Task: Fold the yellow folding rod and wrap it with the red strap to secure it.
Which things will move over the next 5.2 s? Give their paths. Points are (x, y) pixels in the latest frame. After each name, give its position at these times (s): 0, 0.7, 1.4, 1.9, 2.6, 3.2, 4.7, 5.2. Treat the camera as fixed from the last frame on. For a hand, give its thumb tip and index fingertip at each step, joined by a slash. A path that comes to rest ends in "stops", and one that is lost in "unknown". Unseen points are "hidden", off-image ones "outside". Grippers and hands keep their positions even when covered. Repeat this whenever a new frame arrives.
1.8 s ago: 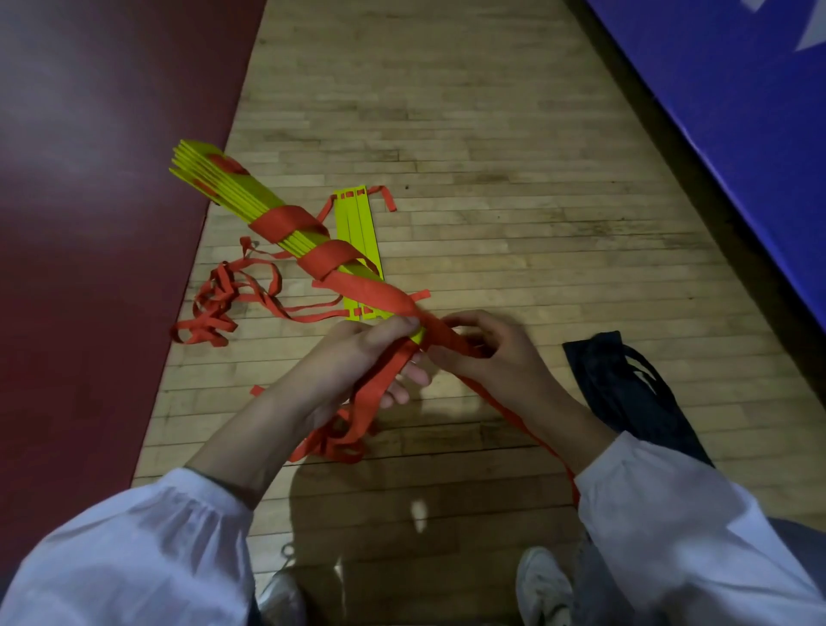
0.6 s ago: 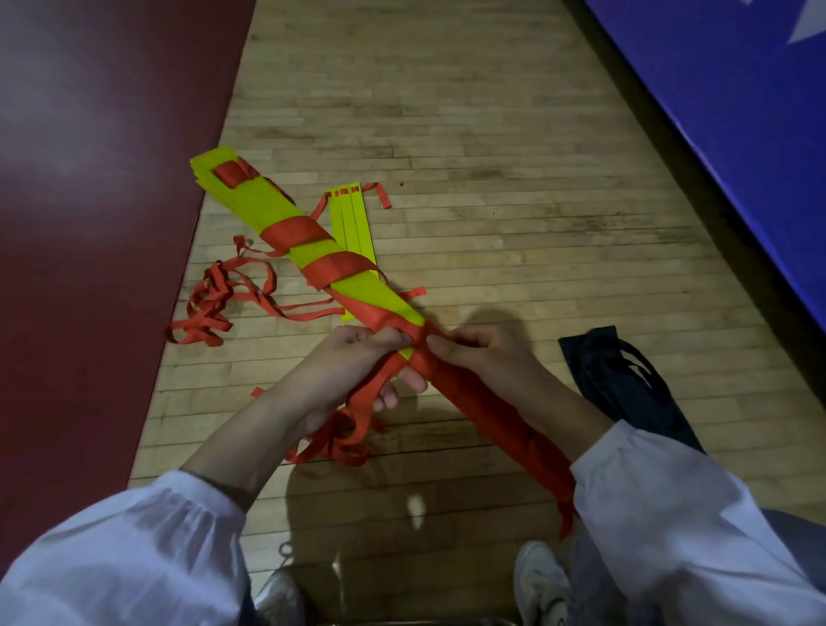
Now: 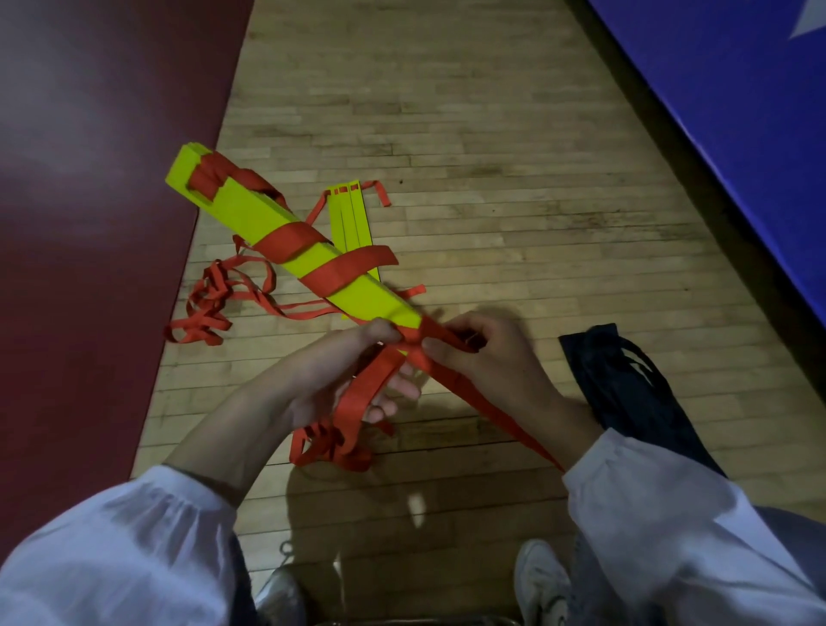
left hand: (405, 333)/(420, 371) (403, 312)/(416, 359) (412, 312)/(425, 367) (407, 311)/(413, 355) (412, 335)/(416, 377) (415, 313)/(418, 369) (406, 305)/(419, 350) (398, 302)/(410, 348)
right hand: (419, 340)/(427, 332) (407, 349)/(425, 342) (428, 329)/(418, 374) (422, 324)/(433, 352) (433, 317)/(431, 347) (422, 336)/(438, 346) (431, 324)/(420, 368) (427, 325)/(427, 333)

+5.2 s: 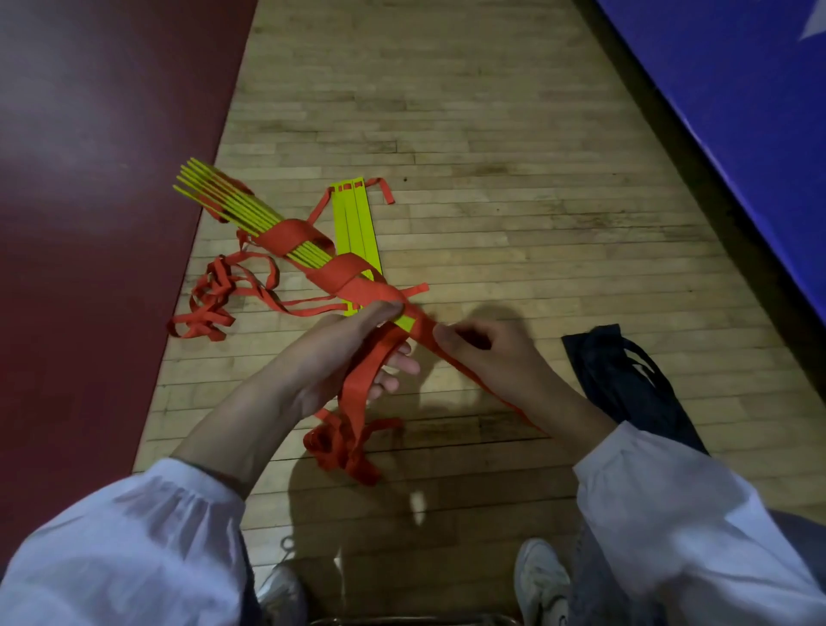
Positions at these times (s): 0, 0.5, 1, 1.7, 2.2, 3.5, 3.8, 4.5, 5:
yellow slat bundle wrapped with red strap: (413, 323) (407, 332) (422, 341) (415, 332) (410, 340) (411, 342) (415, 348) (423, 339) (412, 344)
left hand: (406, 299)/(417, 346) (398, 306)/(413, 333) (415, 316)/(428, 346) (403, 291)/(426, 367) (405, 307)/(426, 354) (407, 311)/(423, 352) (410, 330)/(426, 357) (417, 326)/(430, 365) (413, 303)/(431, 353)
right hand: (434, 322)/(433, 331) (428, 328)/(433, 333) (438, 329)/(437, 363) (424, 339)/(445, 342) (419, 352)/(441, 350) (424, 342)/(433, 351) (433, 327)/(441, 362) (433, 333)/(444, 341) (419, 361)/(452, 350)

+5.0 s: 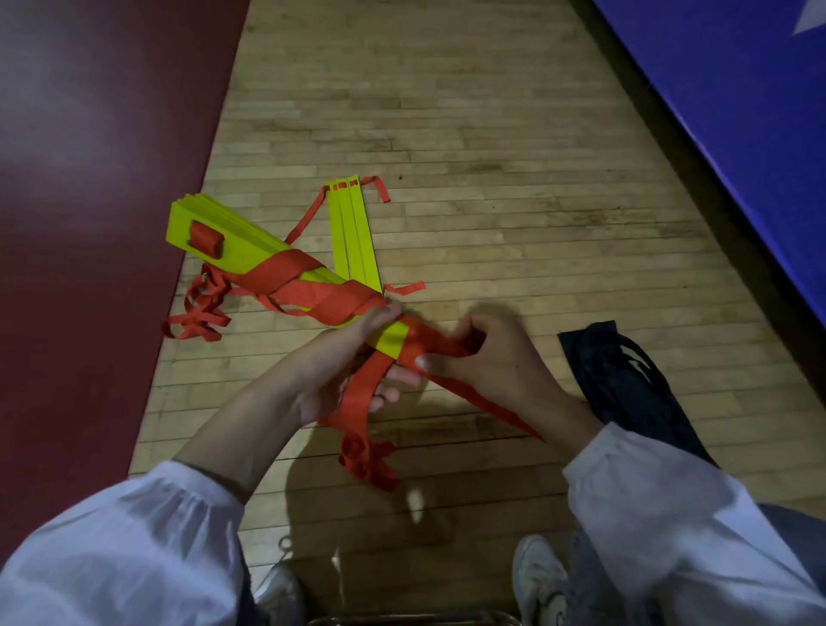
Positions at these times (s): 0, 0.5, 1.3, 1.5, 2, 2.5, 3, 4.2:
yellow slat bundle wrapped with red strap: (405, 342) (412, 347) (415, 320) (413, 327) (417, 336) (423, 337) (417, 346) (420, 332)
left hand: (406, 301)/(425, 351) (410, 313)/(422, 355) (406, 303)/(416, 339) (407, 303)/(420, 331) (402, 324)/(421, 353) (330, 278)/(431, 364) (360, 277)/(420, 379) (386, 280)/(415, 357)
right hand: (412, 359)/(446, 348) (435, 317)/(420, 382) (431, 318)/(437, 347) (423, 331)/(434, 338) (435, 324)/(434, 353) (429, 325)/(447, 358) (414, 359)/(452, 350) (430, 326)/(415, 333)

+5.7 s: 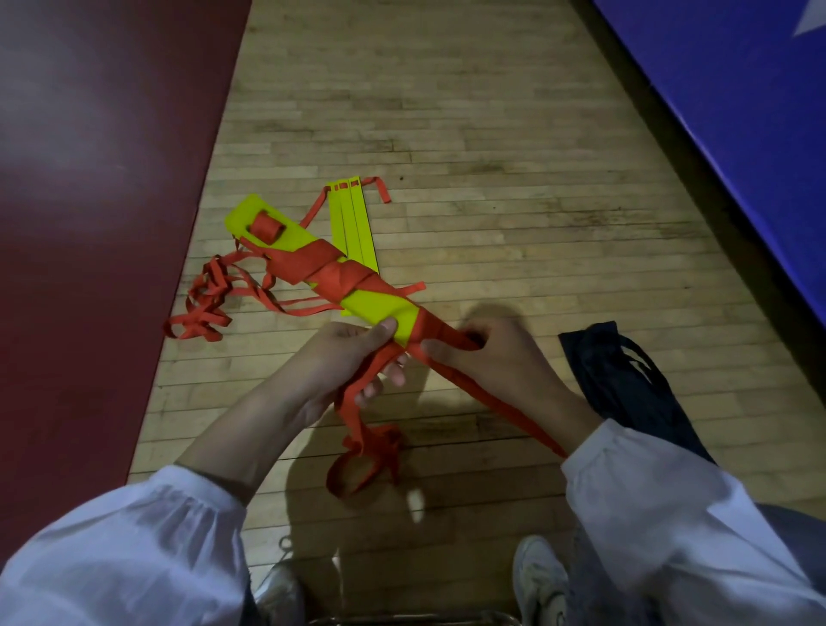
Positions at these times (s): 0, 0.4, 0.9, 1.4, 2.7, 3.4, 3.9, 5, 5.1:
left hand: (397, 315)/(409, 360) (394, 304)/(415, 357) (392, 290)/(405, 351) (402, 288)/(422, 334) (399, 318)/(420, 350) (388, 285)/(410, 351) (404, 291)/(415, 355) (397, 296)/(409, 347) (397, 297)/(411, 343)
right hand: (419, 338)/(442, 353) (420, 351)/(445, 339) (416, 363)/(443, 343) (437, 322)/(429, 352) (425, 342)/(445, 362) (415, 354)/(438, 340) (416, 353)/(426, 345) (425, 335)/(425, 331) (418, 341)/(426, 329)

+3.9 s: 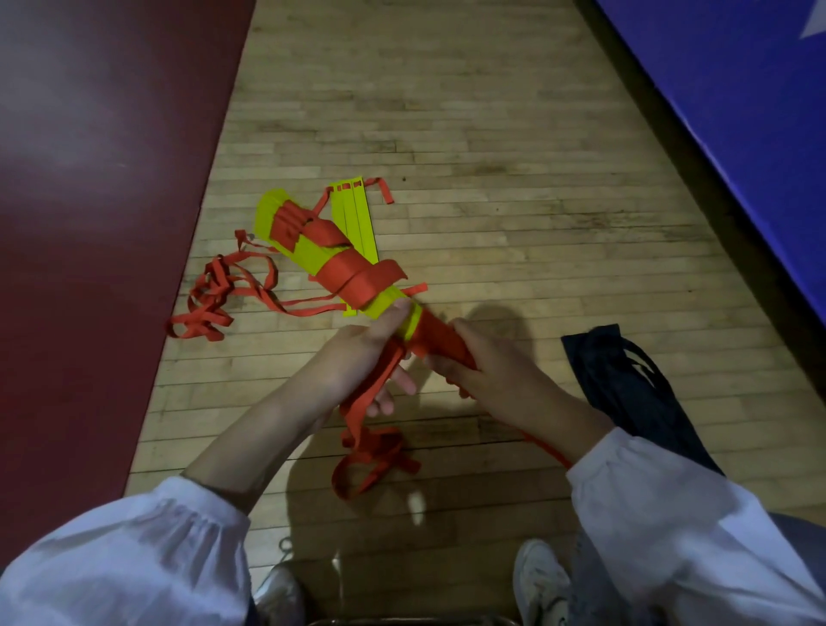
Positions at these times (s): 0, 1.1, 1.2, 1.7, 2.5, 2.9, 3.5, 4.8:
left hand: (408, 293)/(418, 358) (401, 298)/(413, 350) (401, 300)/(414, 346) (397, 307)/(419, 340) (396, 299)/(422, 342) (384, 293)/(404, 338) (395, 292)/(412, 349) (396, 308)/(422, 358)
right hand: (420, 356)/(429, 348) (429, 338)/(429, 334) (422, 344)/(430, 332) (437, 329)/(432, 353) (421, 357)/(444, 342) (413, 366)/(431, 340) (431, 331)/(428, 344) (425, 351)/(437, 359)

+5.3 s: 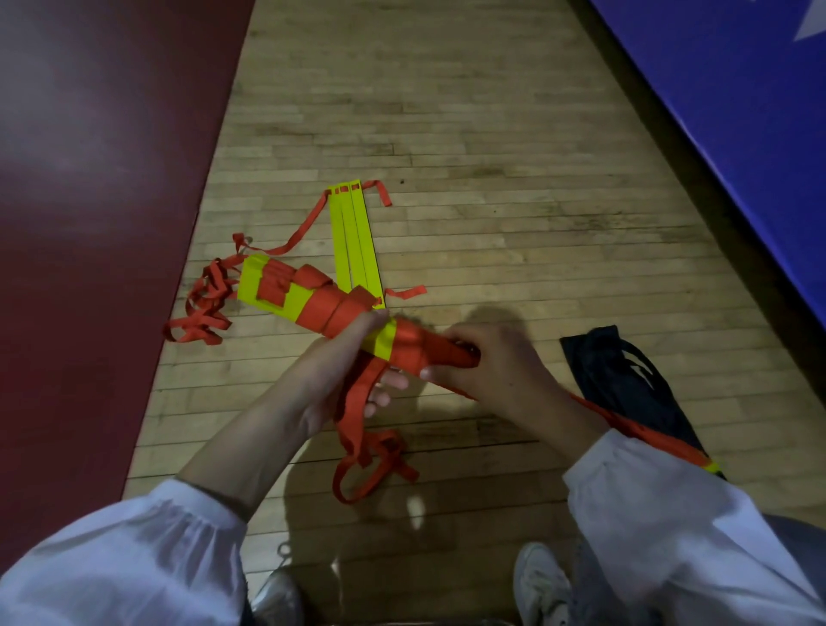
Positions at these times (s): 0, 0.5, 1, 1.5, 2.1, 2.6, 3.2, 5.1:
yellow slat bundle wrapped with red strap: (426, 351) (422, 353) (425, 354) (429, 336) (429, 336) (431, 355) (457, 354) (557, 415)
left hand: (391, 305)/(412, 352) (386, 306)/(399, 351) (388, 302)/(403, 345) (380, 281)/(406, 353) (379, 289)/(400, 325) (394, 330)/(408, 371) (325, 323)/(319, 329) (490, 444)/(495, 435)
right hand: (416, 368)/(427, 340) (413, 374)/(430, 352) (439, 341)/(433, 385) (434, 335)/(432, 349) (424, 354)/(433, 329) (419, 342)/(413, 328) (428, 357)/(430, 324) (519, 421)/(496, 404)

